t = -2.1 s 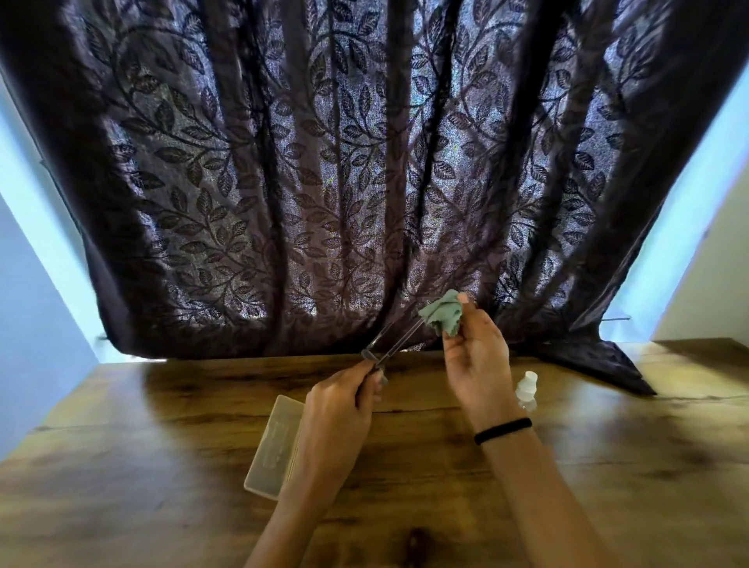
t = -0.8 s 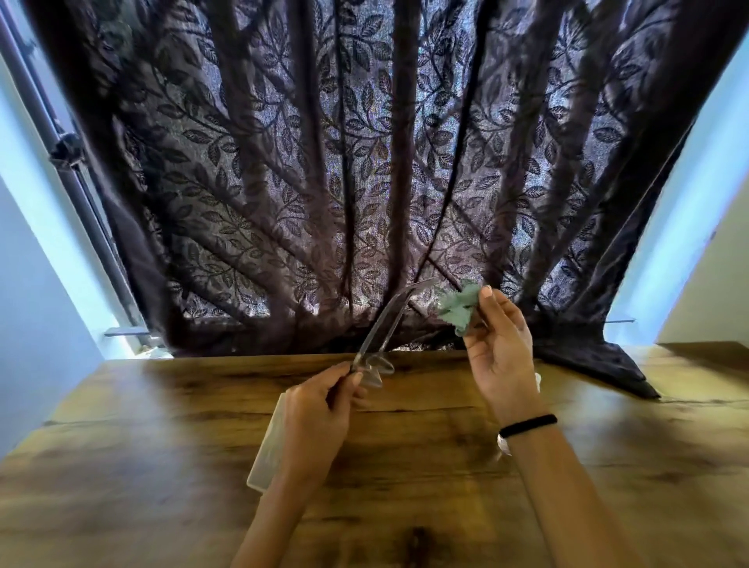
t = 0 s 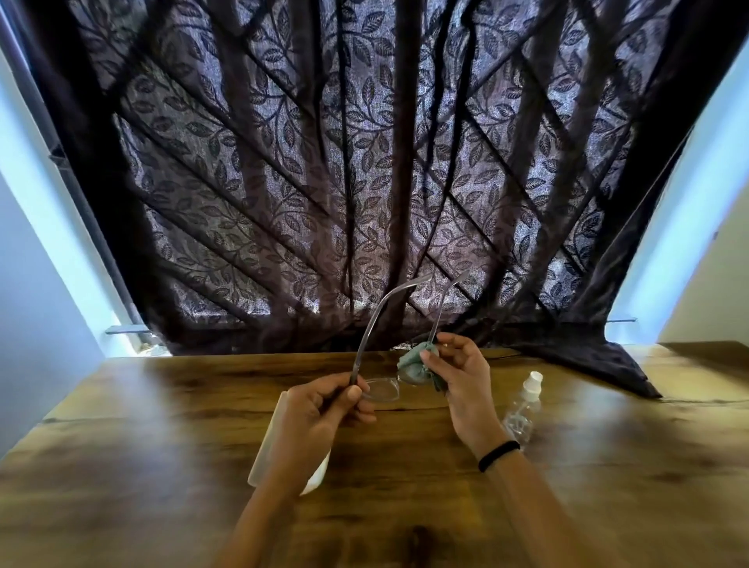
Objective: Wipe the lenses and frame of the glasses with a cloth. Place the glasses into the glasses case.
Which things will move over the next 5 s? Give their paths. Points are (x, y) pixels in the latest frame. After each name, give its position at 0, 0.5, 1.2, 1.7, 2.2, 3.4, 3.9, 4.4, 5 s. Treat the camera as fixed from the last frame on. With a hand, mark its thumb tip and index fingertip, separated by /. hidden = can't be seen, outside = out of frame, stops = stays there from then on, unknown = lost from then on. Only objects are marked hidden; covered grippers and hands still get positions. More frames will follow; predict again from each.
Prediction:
clear-framed eyeglasses: (392, 377) (395, 402) (390, 374) (388, 403) (388, 408) (397, 393) (397, 402) stops
green cleaning cloth: (417, 364) (440, 336) (419, 360) (429, 354) (449, 343) (462, 461) stops
left hand: (356, 392)/(370, 387) (355, 400)/(368, 409) (352, 388)/(364, 386) (350, 399)/(365, 405) (347, 400)/(361, 407) (344, 384)/(353, 371) (345, 392)/(349, 377) (343, 396)/(337, 365) (347, 413)/(360, 396)
right hand: (421, 353)/(434, 337) (442, 322)/(463, 304) (424, 341)/(441, 326) (431, 333)/(450, 318) (454, 311)/(473, 304) (439, 376)/(435, 357) (442, 389)/(429, 373) (441, 395)/(436, 384) (447, 387)/(446, 376)

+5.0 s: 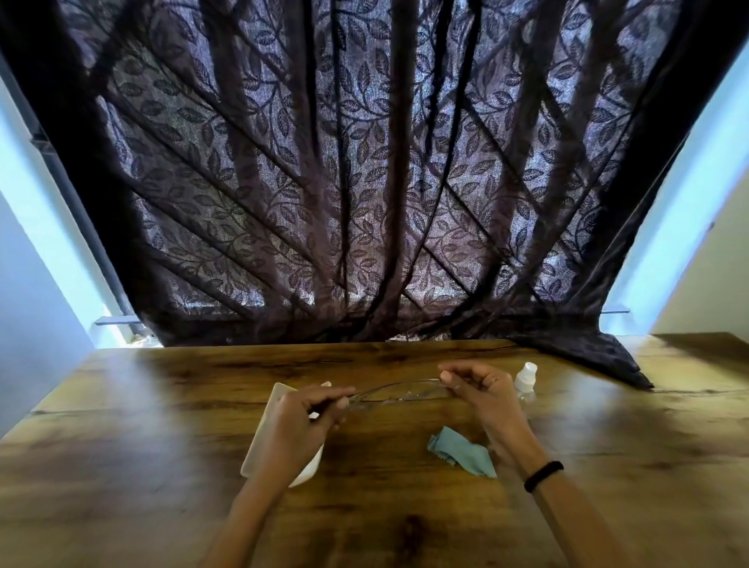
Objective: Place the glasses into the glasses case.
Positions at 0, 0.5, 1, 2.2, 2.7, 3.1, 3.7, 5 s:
clear-framed eyeglasses: (396, 395) (373, 379) (274, 396) (272, 417) (278, 419) (280, 418) (283, 417) (345, 459)
left hand: (341, 405)/(354, 388) (322, 411)/(333, 409) (286, 442)/(281, 430) (316, 471)/(318, 465) (314, 471)/(315, 466) (313, 474)/(314, 469) (317, 470)/(315, 463) (427, 446)/(427, 435)
right hand: (442, 378)/(441, 367) (433, 382)/(427, 368) (352, 355)/(346, 348) (333, 382)/(328, 384) (329, 381)/(331, 389) (332, 373)/(335, 390) (333, 372)/(339, 391) (461, 426)/(454, 419)

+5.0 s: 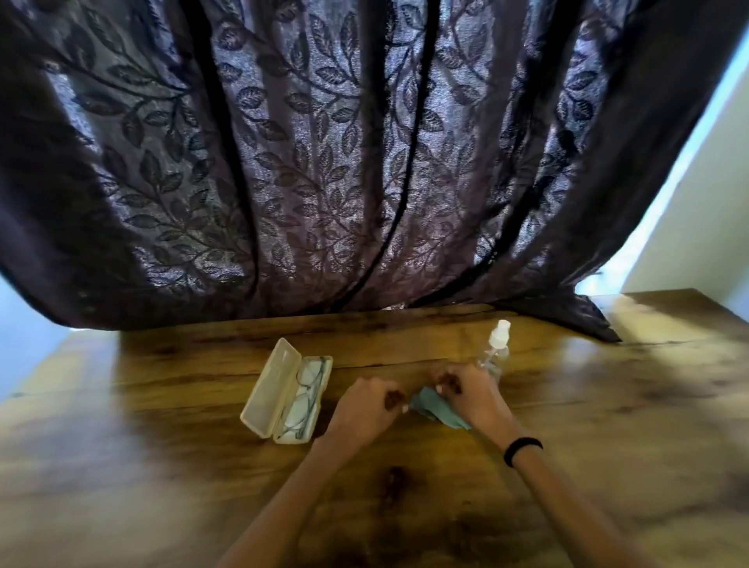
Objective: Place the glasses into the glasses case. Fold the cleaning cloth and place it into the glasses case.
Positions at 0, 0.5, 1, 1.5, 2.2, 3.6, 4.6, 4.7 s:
green cleaning cloth: (437, 406) (453, 410) (454, 404) (431, 397) (382, 386) (393, 377) (395, 370) (396, 390)
left hand: (407, 404)/(407, 394) (460, 431)/(461, 411) (447, 401)/(453, 388) (421, 371)/(427, 361) (381, 342)/(404, 340) (368, 366)/(367, 353) (357, 376)/(361, 369) (359, 405)/(367, 395)
right hand: (440, 384)/(434, 379) (477, 431)/(470, 421) (459, 403)/(458, 388) (444, 372)/(440, 363) (412, 373)/(410, 355) (426, 349)/(424, 349) (431, 370)/(427, 368) (435, 404)/(428, 397)

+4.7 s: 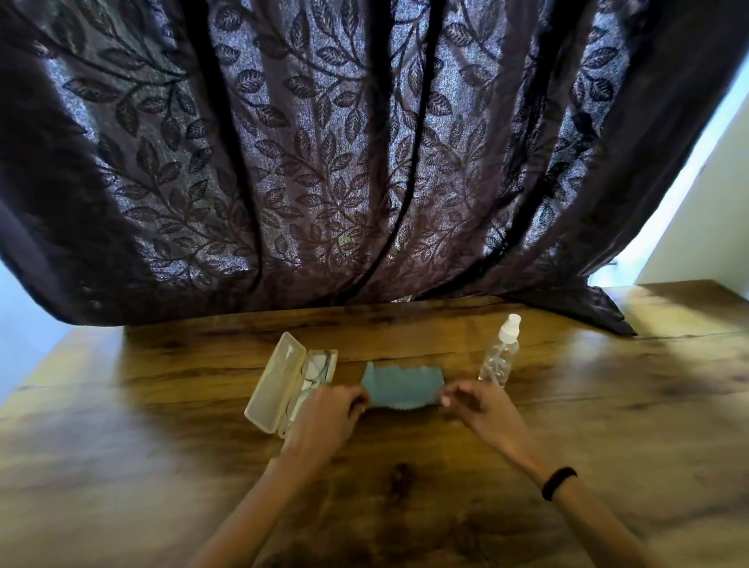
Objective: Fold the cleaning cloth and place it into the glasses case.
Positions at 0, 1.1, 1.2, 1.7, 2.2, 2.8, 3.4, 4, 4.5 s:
green cleaning cloth: (403, 386) (416, 428) (418, 426) (411, 414) (411, 415) (412, 418) (416, 413) (408, 407) (408, 407)
left hand: (365, 401)/(373, 390) (375, 430)/(376, 417) (375, 416)/(375, 405) (373, 390)/(369, 386) (385, 433)/(388, 409) (375, 440)/(379, 424) (370, 405)/(373, 392) (363, 386)/(362, 383) (431, 442)/(423, 405)
right hand: (443, 401)/(435, 393) (462, 431)/(455, 428) (460, 418)/(456, 416) (454, 391)/(444, 388) (445, 427)/(438, 412) (463, 437)/(453, 428) (460, 407)/(452, 404) (453, 386)/(449, 378) (452, 397)/(449, 389)

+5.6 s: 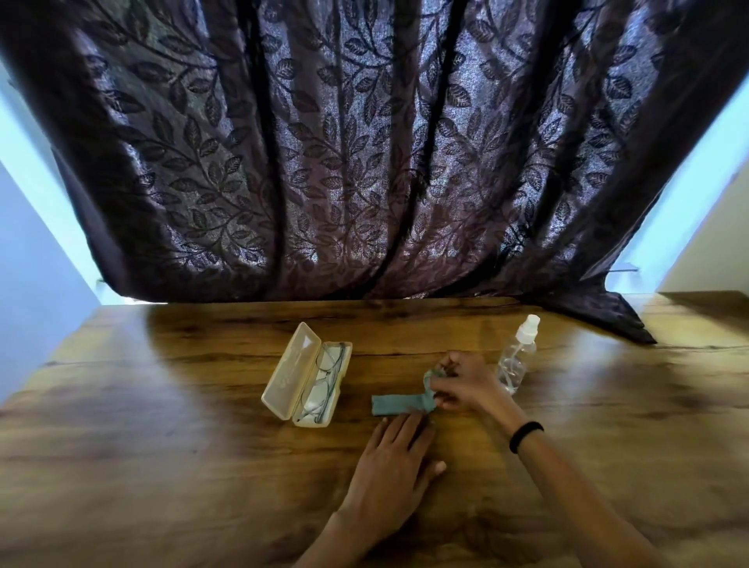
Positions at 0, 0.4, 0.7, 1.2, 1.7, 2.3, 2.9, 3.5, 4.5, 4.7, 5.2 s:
green cleaning cloth: (412, 401) (390, 405) (391, 403) (401, 402) (400, 404) (406, 396) (325, 367) (321, 374) (325, 373) hidden hidden
translucent glasses case: (308, 377) (308, 377) (308, 377) (308, 377) (308, 377) (308, 377) (308, 377) (308, 377) (316, 380) (323, 381) (333, 382)
left hand: (443, 457)/(435, 416) (407, 452)/(413, 429) (387, 433)/(395, 421) (389, 406)/(395, 395) (385, 415)/(396, 398) (402, 402)/(401, 379) (319, 375)/(308, 360) (296, 349)/(284, 348) (322, 351)/(313, 357) (347, 365)/(312, 365) (349, 369)/(319, 359)
right hand: (425, 383)/(434, 375) (369, 390)/(381, 382) (389, 368)/(397, 372) (413, 394)/(427, 398) (410, 405)/(420, 405) (421, 390)/(429, 382) (334, 344)/(334, 339) (339, 344)/(340, 340) (344, 370)/(347, 367) (344, 367)/(345, 368) (347, 353)/(344, 370)

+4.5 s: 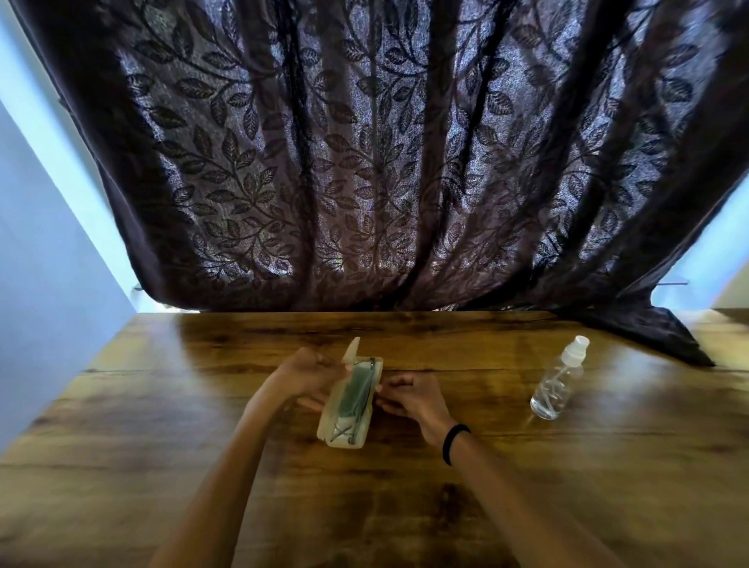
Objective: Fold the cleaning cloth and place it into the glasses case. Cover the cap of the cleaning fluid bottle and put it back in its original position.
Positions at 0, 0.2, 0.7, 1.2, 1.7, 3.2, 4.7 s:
translucent glasses case: (348, 398) (355, 400) stops
small clear spray bottle: (558, 379) (558, 379) (558, 379) (558, 379) (558, 379) (560, 379) (383, 320)
left hand: (353, 367)/(343, 372) (379, 382)/(342, 381) (380, 386)/(350, 375) (379, 396)/(351, 373) (379, 396)/(349, 369) (573, 400)/(557, 364) (400, 337)/(377, 315)
right hand: (376, 387)/(378, 384) (375, 385)/(375, 385) (379, 370)/(375, 387) (371, 374)/(376, 387) (369, 374)/(378, 383) (555, 345)/(573, 342) (380, 294)/(387, 293)

